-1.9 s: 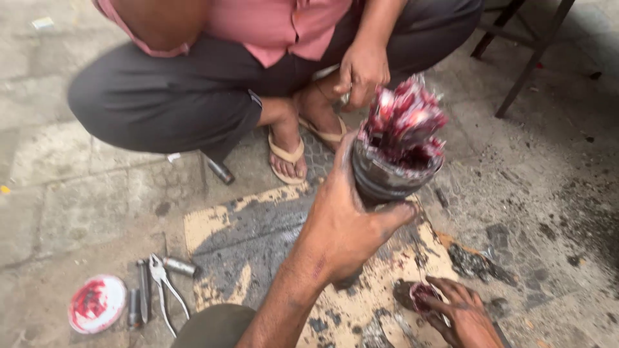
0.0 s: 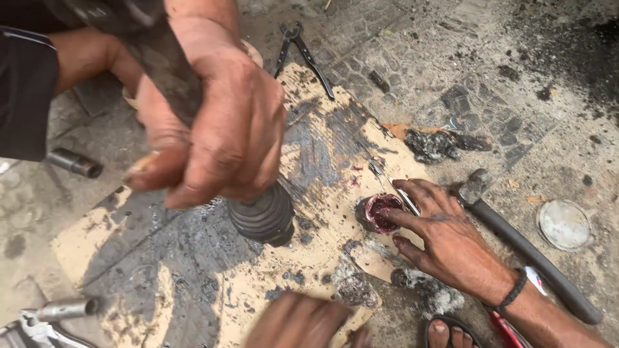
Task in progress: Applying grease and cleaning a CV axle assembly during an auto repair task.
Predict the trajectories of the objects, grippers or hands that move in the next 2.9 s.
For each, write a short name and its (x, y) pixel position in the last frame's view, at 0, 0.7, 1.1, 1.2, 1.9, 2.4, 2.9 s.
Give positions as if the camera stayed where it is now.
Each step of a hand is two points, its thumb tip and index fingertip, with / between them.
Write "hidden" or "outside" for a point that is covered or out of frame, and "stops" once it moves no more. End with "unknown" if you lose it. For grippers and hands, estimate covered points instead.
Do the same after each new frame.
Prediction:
dark metal CV joint housing: (380, 214) (391, 221) (398, 225) (398, 227) (397, 227) (400, 227) (391, 224)
grease-coated coil spring: hidden hidden hidden hidden hidden (408, 223) (429, 227)
left hand: (366, 331)/(352, 298) (396, 255)/(375, 200) (403, 260)/(375, 203) (407, 262)/(379, 205) (409, 265)/(382, 209) (409, 262)/(387, 208) (404, 257)/(373, 203)
right hand: (396, 249)/(382, 215) (422, 277)/(398, 230) (435, 257)/(410, 229) (414, 247)/(408, 230) (408, 239)/(409, 226) (417, 248)/(419, 232) (462, 249)/(466, 229)

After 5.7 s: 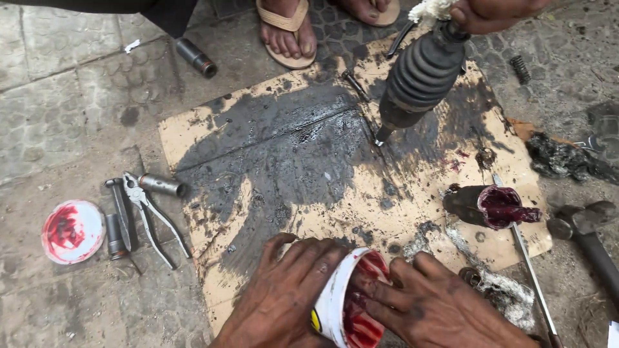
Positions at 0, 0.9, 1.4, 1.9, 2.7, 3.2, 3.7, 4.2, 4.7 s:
dark metal CV joint housing: (484, 206) (484, 206) (484, 206) (484, 206) (520, 221) (523, 214) (522, 218) stops
grease-coated coil spring: (517, 214) (517, 214) (517, 214) (517, 214) (581, 226) hidden hidden hidden hidden
tub of red grease: (350, 298) (423, 295) (321, 216) (316, 213) stops
left hand: outside/(338, 243) (374, 315)/(402, 254) (331, 264)/(273, 190) (332, 260)/(308, 223) (515, 255)/(506, 192) (523, 251)/(503, 186) (514, 255)/(500, 192) (511, 257)/(497, 193) (506, 253)/(498, 191)

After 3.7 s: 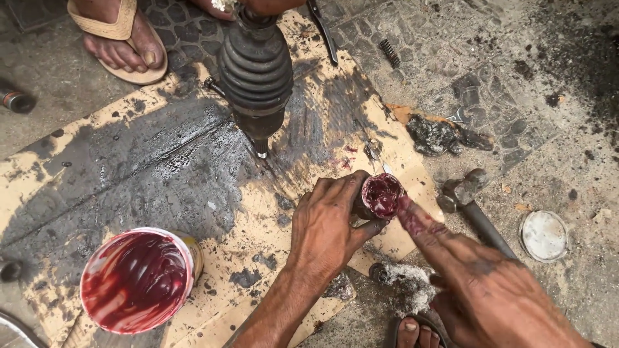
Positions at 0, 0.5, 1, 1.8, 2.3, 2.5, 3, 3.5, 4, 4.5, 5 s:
grease-coated coil spring: hidden hidden hidden hidden (414, 201) (397, 196) (392, 196) (394, 190) stops
right hand: (444, 299)/(418, 231) (417, 226)/(418, 174) (401, 263)/(375, 210) (404, 220)/(400, 195) (443, 227)/(443, 200) (423, 214)/(416, 194) (403, 216)/(394, 186) (424, 203)/(433, 151) (393, 219)/(440, 173) (410, 217)/(448, 172) (404, 185)/(417, 151)

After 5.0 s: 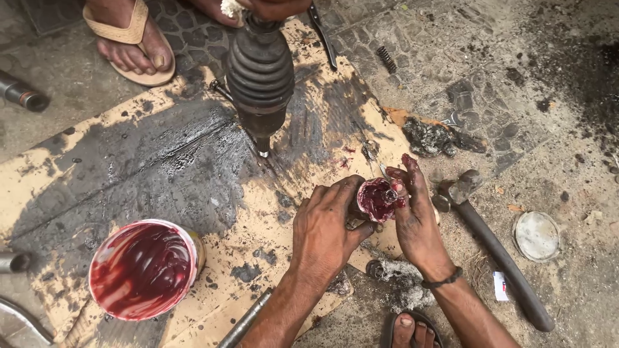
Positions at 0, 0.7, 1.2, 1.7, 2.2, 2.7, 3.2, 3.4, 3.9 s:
dark metal CV joint housing: (374, 200) (375, 200) (375, 200) (371, 203) (373, 200) (375, 200) (356, 204) (357, 205) (345, 211)
grease-coated coil spring: (389, 196) (389, 195) (388, 195) (382, 199) (385, 196) (388, 196) (367, 179) (370, 179) (361, 180)
left hand: (372, 235)/(349, 177) (373, 235)/(351, 177) (373, 237)/(352, 178) (377, 237)/(354, 171) (380, 230)/(359, 177) (372, 237)/(365, 171) (375, 231)/(331, 177) (379, 232)/(329, 182) (358, 239)/(315, 180)
right hand: (398, 192)/(410, 160) (385, 180)/(422, 140) (405, 195)/(440, 152) (397, 182)/(436, 137) (385, 170)/(388, 118) (434, 184)/(440, 145) (419, 286)/(465, 189) (371, 283)/(405, 193) (379, 297)/(388, 207)

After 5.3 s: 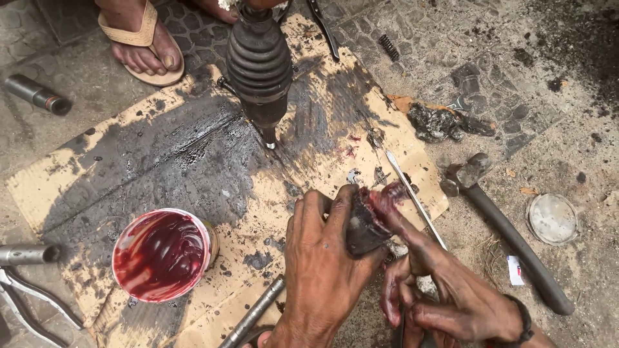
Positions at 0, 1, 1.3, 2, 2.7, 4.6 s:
CV axle with black rubber boots: (258, 46) (258, 46) (258, 46) (258, 46) (258, 46) outside
dark metal CV joint housing: (366, 224) (364, 233) (359, 234) (353, 231) (354, 238) hidden
grease-coated coil spring: (393, 194) (380, 210) (379, 211) (380, 216) (377, 212) hidden
left hand: (385, 257)/(346, 190) (386, 270)/(349, 199) (380, 270)/(342, 201) (339, 236)/(352, 203) (357, 270)/(337, 205) outside
right hand: (413, 311)/(393, 219) (511, 320)/(410, 229) (410, 330)/(390, 237) (443, 280)/(396, 232) (402, 301)/(388, 224) unknown

